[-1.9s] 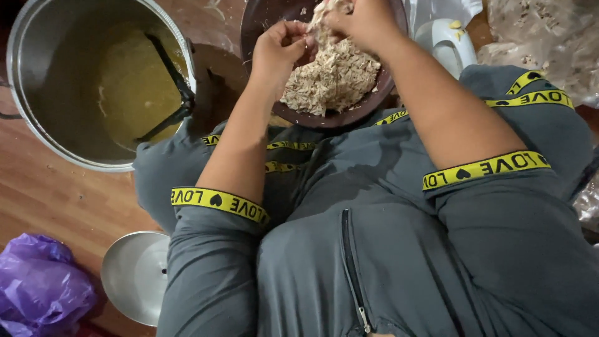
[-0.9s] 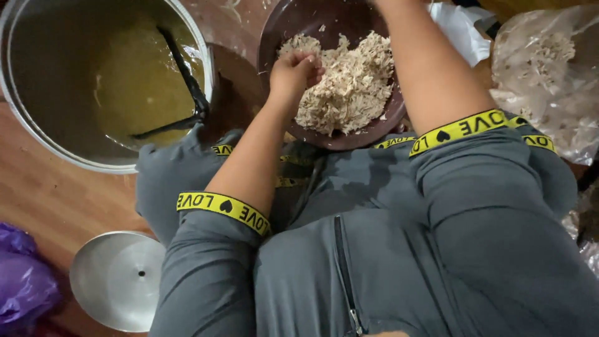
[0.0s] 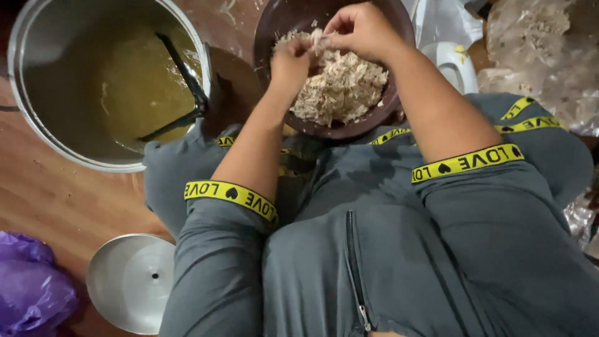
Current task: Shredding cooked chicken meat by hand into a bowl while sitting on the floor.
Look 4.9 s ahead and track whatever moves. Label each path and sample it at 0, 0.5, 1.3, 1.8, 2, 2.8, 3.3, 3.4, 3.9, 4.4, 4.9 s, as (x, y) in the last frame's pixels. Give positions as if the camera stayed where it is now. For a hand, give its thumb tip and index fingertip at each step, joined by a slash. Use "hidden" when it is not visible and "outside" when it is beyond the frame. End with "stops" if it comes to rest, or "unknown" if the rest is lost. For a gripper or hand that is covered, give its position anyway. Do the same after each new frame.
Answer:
shredded cooked chicken: (331, 73) (329, 73) (331, 63) (328, 59) (326, 64) (329, 65) (322, 61) (323, 53) (328, 60) (335, 50) (345, 51)
left hand: (317, 53)/(316, 49) (300, 57)/(304, 53) (292, 42)/(292, 38) (290, 51)/(292, 44) (289, 48)/(290, 41) (291, 51)/(293, 42) (286, 49)/(284, 41) (291, 55)/(287, 52) (300, 46)/(300, 32) (321, 38)/(326, 23) (322, 42)/(318, 29)
right hand: (331, 43)/(329, 37) (325, 36)/(318, 34) (340, 27)/(348, 16) (324, 40)/(332, 34) (340, 45)/(343, 26) (301, 48)/(304, 62) (315, 58)/(310, 44) (319, 47)/(311, 34) (330, 26)/(327, 30) (349, 25)/(345, 23) (347, 34)/(343, 23)

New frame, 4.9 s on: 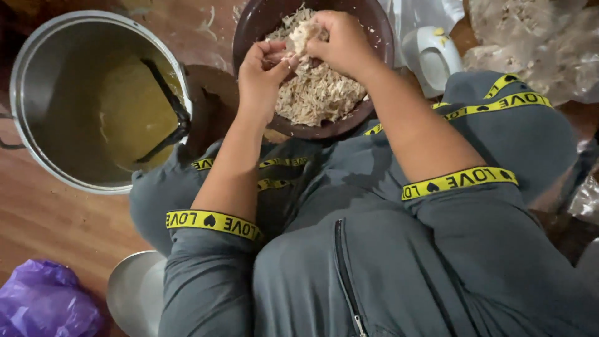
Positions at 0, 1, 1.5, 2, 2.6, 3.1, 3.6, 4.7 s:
left hand: (291, 59)/(285, 46) (277, 63)/(273, 40) (271, 69)/(270, 53) (263, 57)/(264, 46) (264, 58)/(265, 49) (263, 61)/(264, 54) (261, 56)/(261, 51) (266, 52)/(267, 44)
right hand: (314, 47)/(309, 36) (317, 72)/(333, 58) (341, 85)/(341, 70) (336, 100)/(348, 82) (330, 82)/(332, 83) (332, 78)/(336, 73) (330, 45)/(345, 35) (324, 68)/(325, 47)

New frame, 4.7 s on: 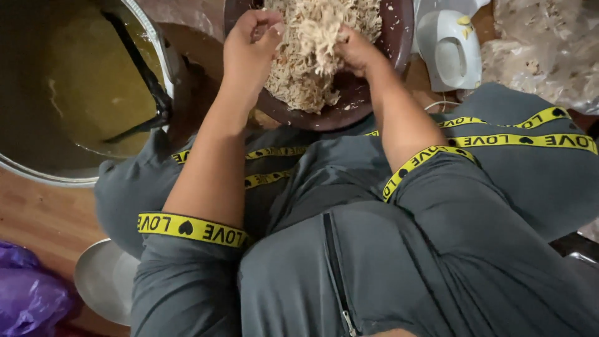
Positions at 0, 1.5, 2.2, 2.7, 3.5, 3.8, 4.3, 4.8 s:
shredded cooked chicken: (316, 45) (309, 52) (322, 47) (331, 42) (325, 49) (336, 49) (331, 51) (322, 53)
left hand: (278, 29)/(280, 19) (285, 32)/(283, 11) (298, 31)/(302, 15) (296, 34)/(306, 18) (303, 39)/(305, 24) (300, 37)/(297, 22) (300, 33)/(294, 20) (297, 30)/(288, 28)
right hand: (335, 50)/(337, 26) (312, 19)/(310, 7) (339, 7)/outside (345, 4)/outside (334, 34)/(333, 16) (361, 1)/outside (339, 15)/(328, 7) (319, 37)/(321, 20)

